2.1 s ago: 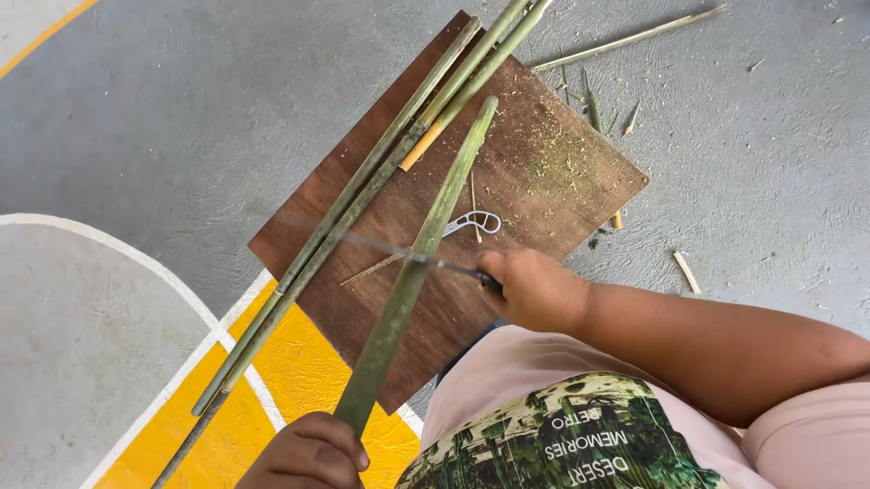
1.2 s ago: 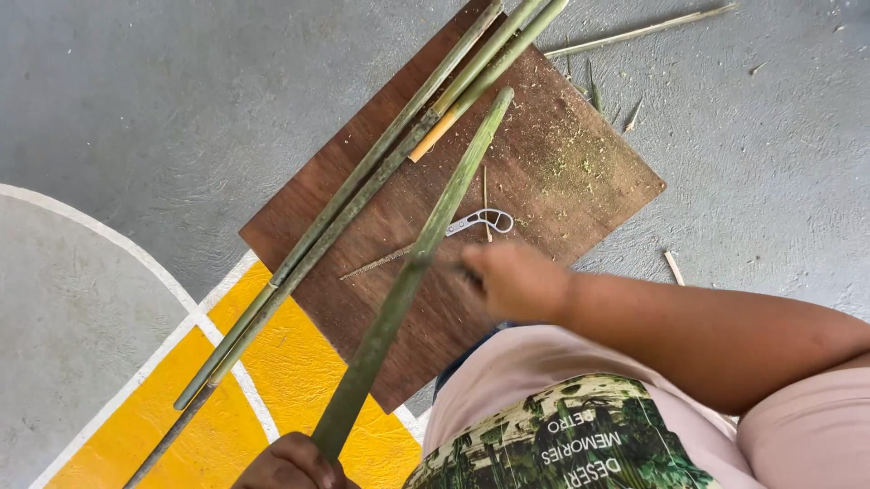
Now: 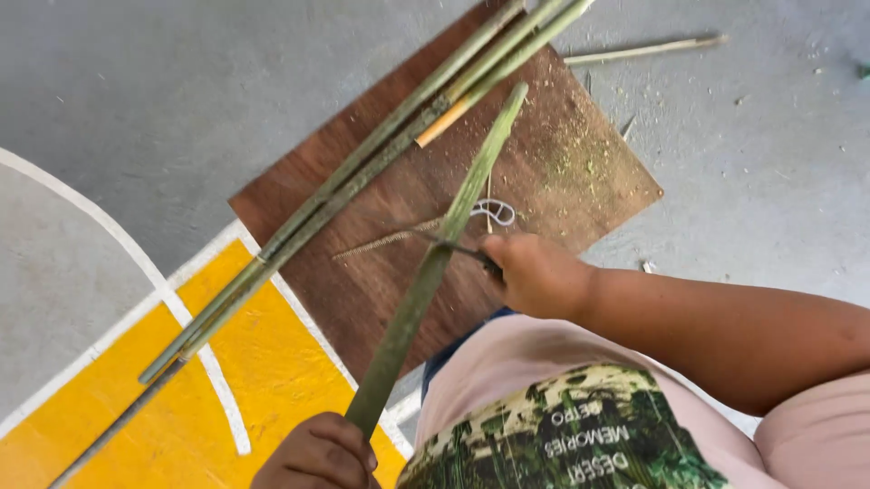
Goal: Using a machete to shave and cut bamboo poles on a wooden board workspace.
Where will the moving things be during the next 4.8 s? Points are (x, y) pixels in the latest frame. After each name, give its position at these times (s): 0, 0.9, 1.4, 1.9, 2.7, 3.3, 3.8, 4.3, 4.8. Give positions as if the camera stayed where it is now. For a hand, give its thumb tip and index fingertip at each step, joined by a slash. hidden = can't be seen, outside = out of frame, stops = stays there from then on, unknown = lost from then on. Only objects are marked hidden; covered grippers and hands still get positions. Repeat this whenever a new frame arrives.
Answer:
machete with dark blade: (415, 234) (436, 193) (465, 125) (439, 153) (424, 157) (384, 192) (413, 199) (449, 120) (484, 119)
scraped green bamboo pole: (408, 319) hidden hidden (388, 309) (377, 314) (399, 319) (393, 321) (386, 310) (367, 294)
right hand: (496, 267)/(496, 257) (508, 239)/(502, 229) (534, 197)/(525, 197) (507, 220)/(490, 212) (498, 225)/(494, 220) (482, 240)/(479, 228) (477, 246)/(476, 238) (505, 211)/(511, 206) (534, 181)/(537, 176)

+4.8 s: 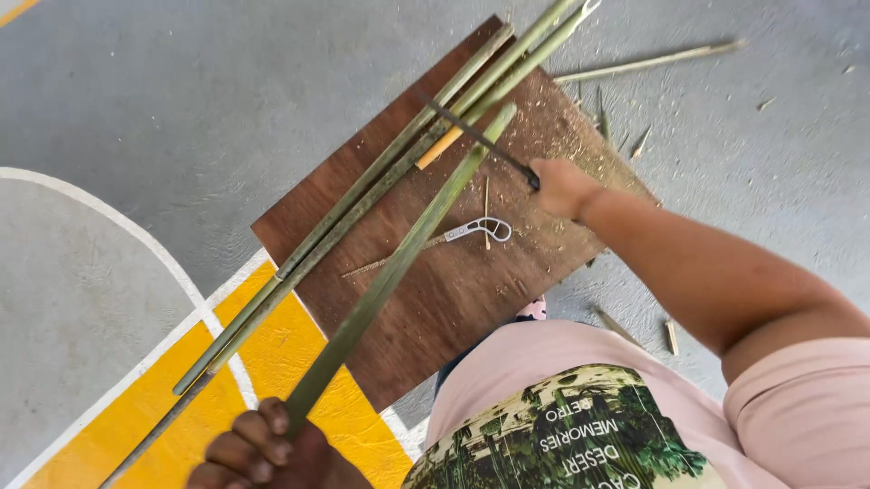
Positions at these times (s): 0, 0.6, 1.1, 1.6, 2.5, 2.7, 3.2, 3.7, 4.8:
machete with dark blade: (483, 140) (670, 123) (634, 73) (674, 95) outside outside outside outside (470, 231)
scraped green bamboo pole: (370, 306) (325, 254) (425, 218) (390, 226) outside outside outside outside (410, 292)
left hand: (217, 483)/(244, 479) (219, 334)/(230, 347) (275, 282)/(278, 291) (256, 257)/(281, 240) (263, 258)/(292, 217) (218, 253)/(246, 224) (291, 246)/(300, 193) (441, 256)/(400, 142) (339, 331)/(356, 335)
right hand: (532, 196)/(535, 192) (622, 187)/(639, 189) (599, 135)/(595, 125) (669, 92)/(631, 128) outside unknown

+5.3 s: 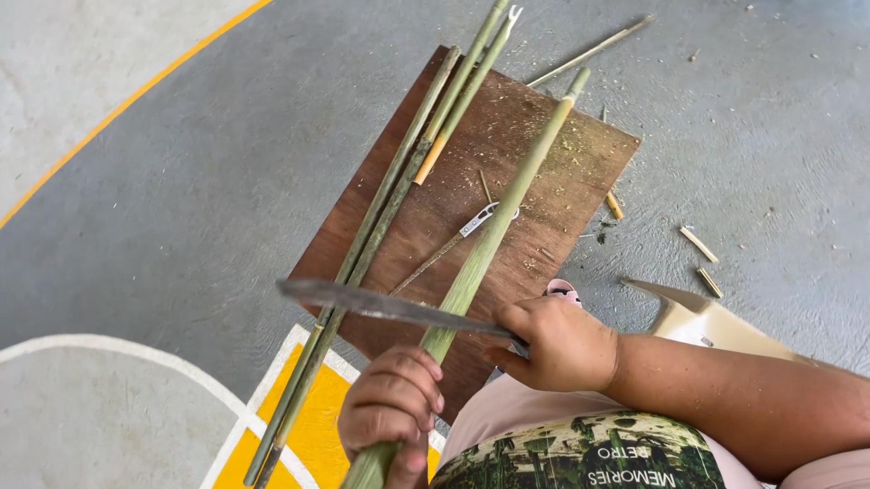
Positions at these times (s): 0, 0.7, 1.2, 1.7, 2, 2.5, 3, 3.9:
machete with dark blade: (415, 314) (432, 272) (465, 239) (463, 258) (493, 229) (415, 306) (511, 216) (460, 256)
scraped green bamboo pole: (446, 319) (471, 307) (487, 305) (488, 297) (492, 297) (493, 289) (498, 294) (468, 276)
left hand: (421, 464)/(419, 436) (444, 419)/(433, 421) (474, 433)/(445, 427) (475, 426)/(441, 419) (473, 446)/(441, 435) (435, 469)/(421, 459) (439, 459)/(426, 471) (376, 429)/(378, 435)
right hand: (495, 354)/(506, 333) (521, 309)/(522, 302) (527, 296)/(516, 284) (526, 312)/(518, 297) (541, 293)/(541, 286) (518, 335)/(514, 330) (554, 279)/(550, 275) (517, 300)/(515, 293)

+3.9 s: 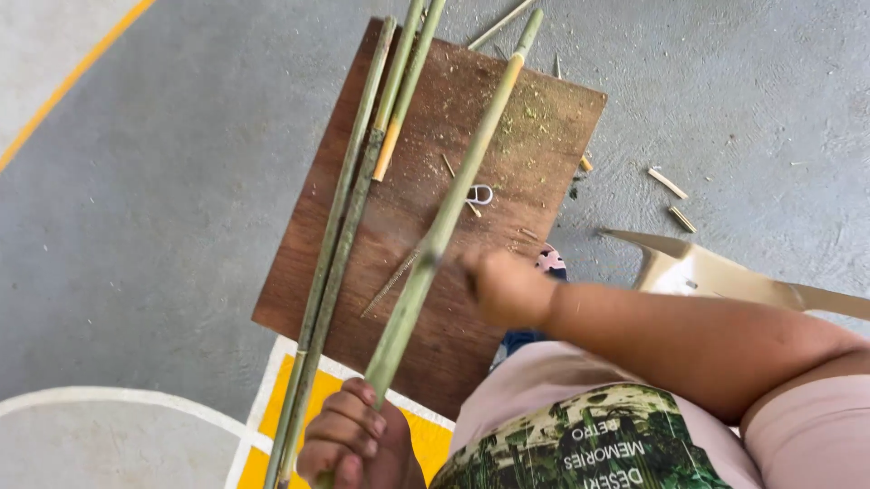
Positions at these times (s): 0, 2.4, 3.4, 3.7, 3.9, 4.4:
machete with dark blade: (415, 249) (471, 132) (602, 89) (577, 114) (563, 139) (526, 209)
scraped green bamboo pole: (419, 278) outside (425, 232) (442, 232) (448, 231) (447, 241)
right hand: (481, 282)/(479, 274) (509, 215)/(496, 163) (589, 148)/(599, 137) (570, 168)/(578, 157) (557, 184)/(564, 173) (558, 212)/(550, 196)

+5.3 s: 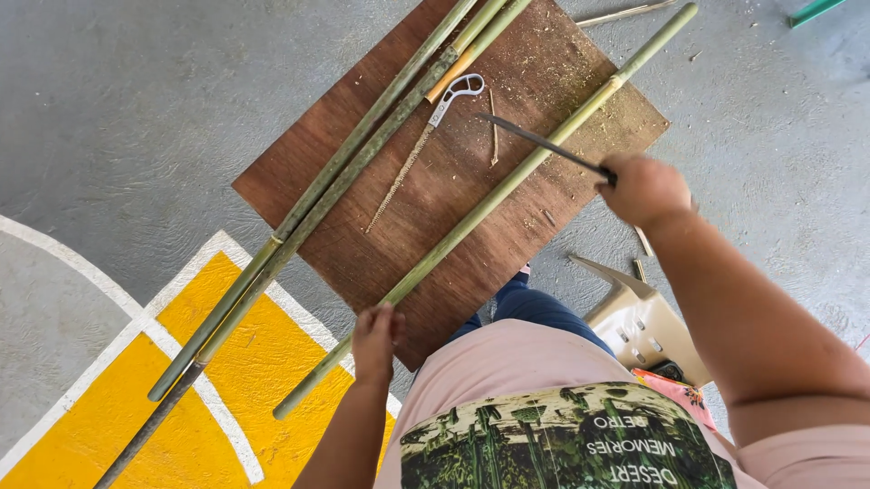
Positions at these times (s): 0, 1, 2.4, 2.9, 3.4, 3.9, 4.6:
machete with dark blade: (564, 153) (490, 262) (497, 274) (503, 265) (507, 269) (631, 206) (713, 151)
scraped green bamboo pole: (487, 206) (512, 221) (521, 220) (524, 218) (524, 221) (536, 207) (556, 206)
left hand: (383, 304)/(392, 310) (478, 283)/(463, 266) (489, 274)/(486, 248) (486, 276)/(486, 239) (489, 276)/(472, 234) (489, 273)/(481, 232) (493, 290)/(487, 264)
right hand: (595, 190)/(604, 182) (523, 280)/(540, 280) (538, 299)/(542, 294) (548, 285)/(550, 281) (553, 297)/(558, 294) (607, 254)/(617, 263) (679, 158)/(686, 168)

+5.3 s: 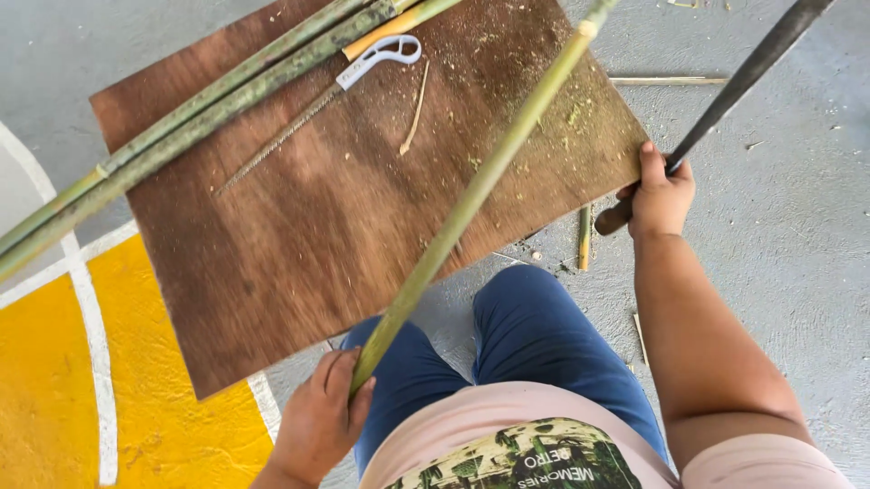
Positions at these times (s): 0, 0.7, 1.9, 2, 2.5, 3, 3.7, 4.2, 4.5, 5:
machete with dark blade: (714, 115) (601, 117) (425, 224) (443, 198) (633, 26) (679, 24) outside (554, 39) (541, 14) (432, 159)
scraped green bamboo pole: (469, 204) (430, 182) (415, 192) (418, 180) (404, 173) (383, 150) (404, 169) (404, 169) (404, 169) (391, 144)
left hand: (372, 383)/(357, 351) (390, 322)/(369, 313) (388, 313)/(380, 314) (390, 313)/(378, 314) (362, 311)/(339, 313) (334, 295)/(309, 271) (529, 438)/(524, 424) (467, 397)/(463, 389) (424, 382)/(419, 374) (344, 271)/(301, 240)
right hand: (649, 142)/(651, 157) (582, 193)/(581, 187) (481, 260)/(488, 256) (487, 256)/(494, 253) (582, 130)/(605, 144) (624, 99)/(650, 112) (587, 88)/(627, 89) (568, 125)/(603, 120) (549, 89)/(582, 88) (490, 195)/(494, 176)

